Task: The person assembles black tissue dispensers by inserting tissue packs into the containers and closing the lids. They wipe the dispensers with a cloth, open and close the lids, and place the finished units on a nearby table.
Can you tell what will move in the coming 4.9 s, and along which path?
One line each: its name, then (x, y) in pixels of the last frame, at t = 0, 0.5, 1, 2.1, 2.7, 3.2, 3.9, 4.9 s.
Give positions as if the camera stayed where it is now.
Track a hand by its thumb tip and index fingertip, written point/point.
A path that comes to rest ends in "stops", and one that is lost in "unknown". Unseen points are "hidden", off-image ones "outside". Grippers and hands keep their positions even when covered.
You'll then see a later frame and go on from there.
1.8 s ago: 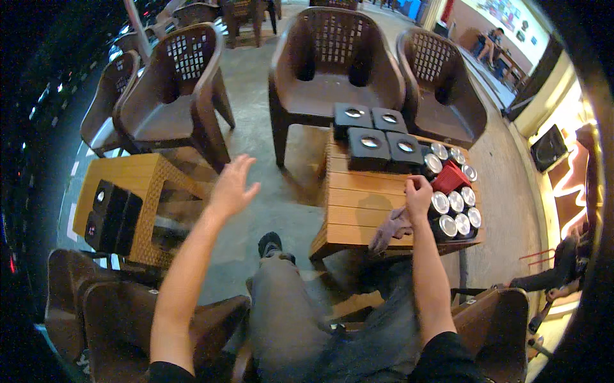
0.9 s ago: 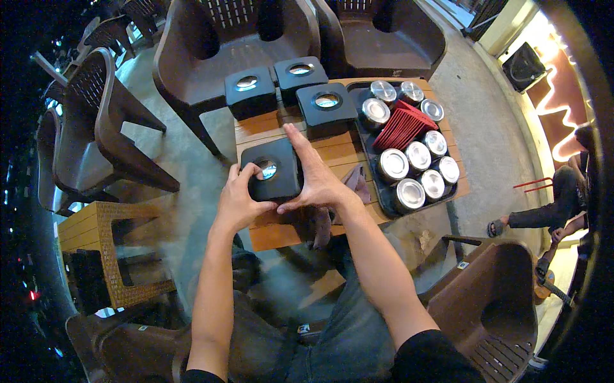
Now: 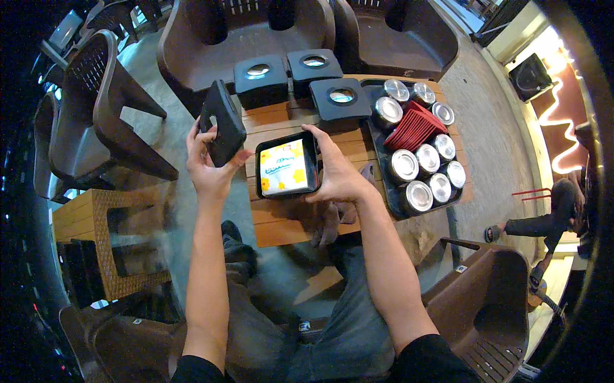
black dispenser lid with oval hole: (224, 123) (277, 131) (277, 131) (277, 131) (277, 131) (272, 139) (238, 149) (191, 150)
black dispenser container: (289, 166) (303, 169) (291, 157) (338, 116) (349, 120) (358, 105) (349, 93) (348, 93)
yellow and white tissue pack: (283, 168) (294, 172) (285, 157) (235, 140) (299, 183) (276, 131) stops
left hand: (253, 155)/(223, 140) (256, 139)/(243, 125) (279, 169)/(273, 156) (225, 140)/(221, 144) (285, 173)/(280, 165) (268, 167)/(269, 144) (269, 160)/(237, 147) (171, 141)/(197, 146)
right hand: (304, 197)/(305, 124) (324, 206)/(313, 125) (302, 194)/(308, 116) (336, 154)/(372, 97) (357, 148)/(376, 103) (346, 126)/(393, 111) (347, 127)/(385, 113) (320, 188)/(334, 178)

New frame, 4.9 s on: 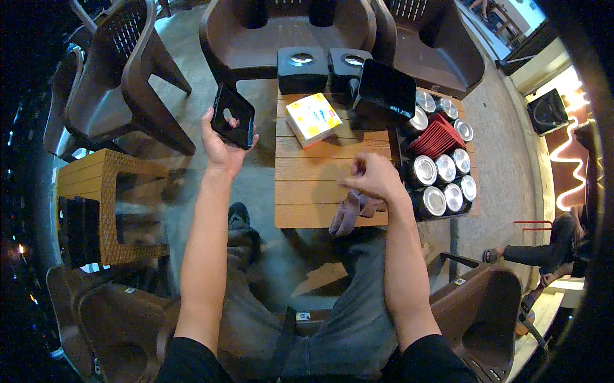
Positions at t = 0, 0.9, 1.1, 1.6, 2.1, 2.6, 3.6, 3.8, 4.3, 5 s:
black dispenser lid with oval hole: (233, 117) (230, 162) (202, 152) (220, 145) (212, 145) (206, 148) (224, 185) (223, 185) (224, 186) (246, 204)
grey-purple cloth: (352, 210) (310, 173) (289, 185) (289, 195) (286, 177) (282, 180) (291, 178) (291, 179) (291, 179) (304, 179)
left hand: (206, 109)/(230, 119) (194, 140)/(242, 118) (198, 139)/(229, 120) (222, 133)/(231, 132) (217, 149)/(233, 129) (204, 138)/(238, 112) (260, 137)/(266, 142) (262, 136)/(266, 140) (260, 136)/(265, 139) (292, 159)/(293, 152)
right hand: (343, 180)/(357, 173) (315, 154)/(312, 135) (303, 164)/(305, 148) (288, 180)/(299, 171) (296, 155)/(300, 131) (279, 156)/(282, 137) (304, 148)/(297, 136) (299, 145)/(294, 134) (310, 142)/(305, 131) (305, 149)/(306, 134)

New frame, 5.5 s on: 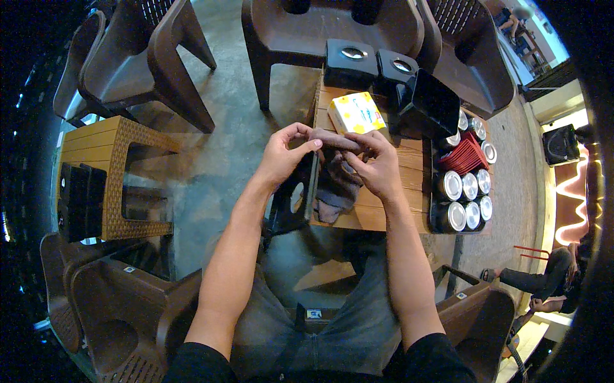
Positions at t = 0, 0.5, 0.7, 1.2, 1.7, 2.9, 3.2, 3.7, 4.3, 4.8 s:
black dispenser lid with oval hole: (293, 198) (283, 192) (291, 203) (287, 194) (297, 202) (297, 202) (294, 198) (286, 198) (299, 191) (261, 170)
grey-purple cloth: (337, 175) (331, 176) (337, 178) (333, 174) (340, 177) (340, 180) (338, 177) (334, 182) (347, 161) (305, 176)
left hand: (319, 141)/(315, 136) (306, 137)/(315, 131) (319, 148)/(321, 137) (308, 133)/(303, 129) (321, 145)/(322, 137) (325, 147)/(323, 139) (319, 140)/(316, 143) (322, 144)/(326, 140) (323, 127)/(325, 128) (231, 122)/(269, 119)
right hand: (347, 153)/(346, 138) (353, 149)/(356, 142) (353, 148)/(359, 149) (359, 141)/(361, 131) (350, 150)/(351, 137) (347, 150)/(350, 141) (348, 146)/(346, 145) (338, 159)/(337, 154) (366, 133)/(359, 127) (299, 157)/(300, 153)

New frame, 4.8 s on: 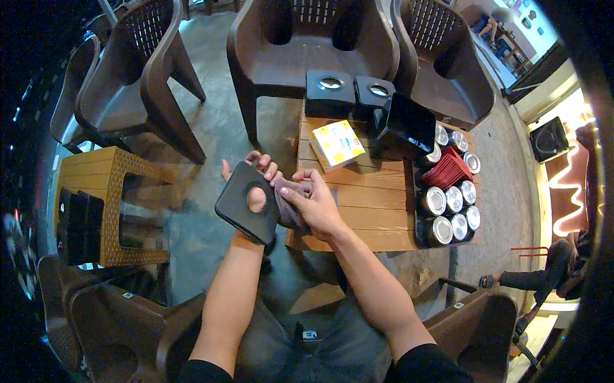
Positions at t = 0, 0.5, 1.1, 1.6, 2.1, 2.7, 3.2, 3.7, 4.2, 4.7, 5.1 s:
black dispenser lid with oval hole: (249, 201) (257, 189) (256, 155) (271, 157) (281, 162) (277, 160) (267, 157) (257, 162) (265, 160) (287, 173) (276, 187)
grey-purple cloth: (291, 205) (294, 206) (294, 200) (301, 204) (303, 209) (295, 210) (301, 199) (296, 204) (294, 203) (306, 213) (315, 201)
left hand: (219, 157)/(255, 153) (230, 143)/(245, 139) (237, 149)/(265, 135) (255, 158)/(288, 134) (271, 159)/(299, 149) (275, 161)/(296, 157) (225, 143)/(272, 130) (222, 139)/(254, 122) (251, 158)/(251, 131) (252, 155)/(258, 139) (252, 161)/(258, 147)
right hand: (284, 187)/(285, 183) (285, 178)/(288, 172) (286, 180)/(286, 171) (302, 167)/(303, 163) (301, 169)/(304, 165) (294, 176)/(294, 171) (305, 162)/(304, 157) (292, 172)/(290, 167) (278, 191)/(278, 184) (313, 162)/(310, 160) (314, 160)/(309, 158)

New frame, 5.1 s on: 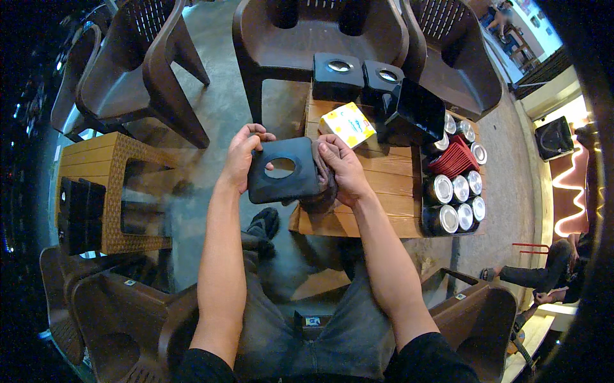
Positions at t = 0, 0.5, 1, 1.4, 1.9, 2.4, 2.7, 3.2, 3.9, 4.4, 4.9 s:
black dispenser lid with oval hole: (282, 169) (273, 136) (279, 139) (289, 147) (286, 148) (282, 151) (280, 162) (282, 139) (278, 142) (283, 151) (283, 167)
grey-purple cloth: (322, 185) (299, 185) (303, 182) (308, 194) (303, 191) (316, 184) (319, 184) (308, 188) (298, 184) (302, 183) (318, 186)
left hand: (258, 143)/(264, 129) (255, 128)/(267, 96) (276, 130)/(271, 102) (284, 134)/(289, 110) (273, 131)/(284, 112) (255, 122)/(281, 129) (256, 124)/(279, 136) (268, 130)/(281, 108) (275, 128)/(289, 129) (277, 127)/(296, 133) (269, 138)/(299, 148)
right hand: (322, 142)/(316, 140) (301, 151)/(302, 150) (297, 160)/(300, 154) (318, 151)/(319, 146) (309, 152)/(312, 148) (326, 138)/(323, 137) (312, 159)/(309, 159) (301, 153)/(299, 154) (284, 178)/(282, 168) (296, 174)/(295, 164) (316, 147)/(319, 143)

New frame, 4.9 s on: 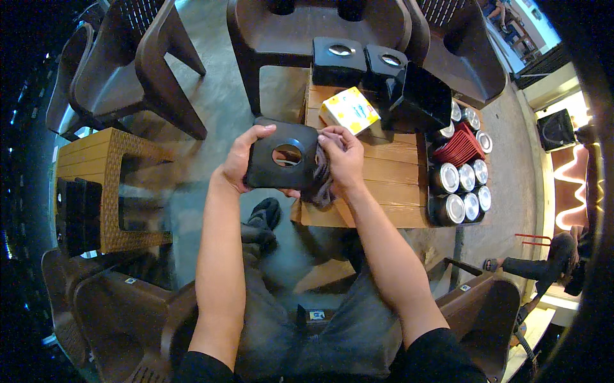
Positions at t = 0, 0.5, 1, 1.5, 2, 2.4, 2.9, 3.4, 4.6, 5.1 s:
black dispenser lid with oval hole: (283, 156) (295, 139) (273, 129) (270, 122) (272, 127) (283, 134) (287, 137) (279, 129) (299, 146) hidden
yellow and white tissue pack: (349, 112) (349, 112) (349, 112) (349, 112) (349, 112) (349, 112) (349, 112) (349, 112) (353, 112) (317, 136)
grey-purple cloth: (320, 175) (326, 179) (311, 176) (298, 175) (295, 179) (306, 184) (304, 183) (302, 200) (353, 166) (357, 160)
left hand: (267, 125)/(299, 136) (232, 107)/(286, 119) (261, 113)/(290, 106) (245, 110)/(278, 106) (233, 112)/(282, 107) (256, 112)/(293, 113) (275, 119)/(293, 121) (268, 117)/(277, 107) (293, 139)/(261, 147) (264, 106)/(293, 113)
right hand: (318, 134)/(321, 130) (334, 124)/(337, 120) (309, 142)/(312, 130) (281, 169)/(280, 159) (278, 173)/(278, 163) (304, 149)/(305, 141) (302, 150)/(304, 145) (299, 170)/(300, 172) (340, 144)/(375, 110) (336, 171)/(345, 109)

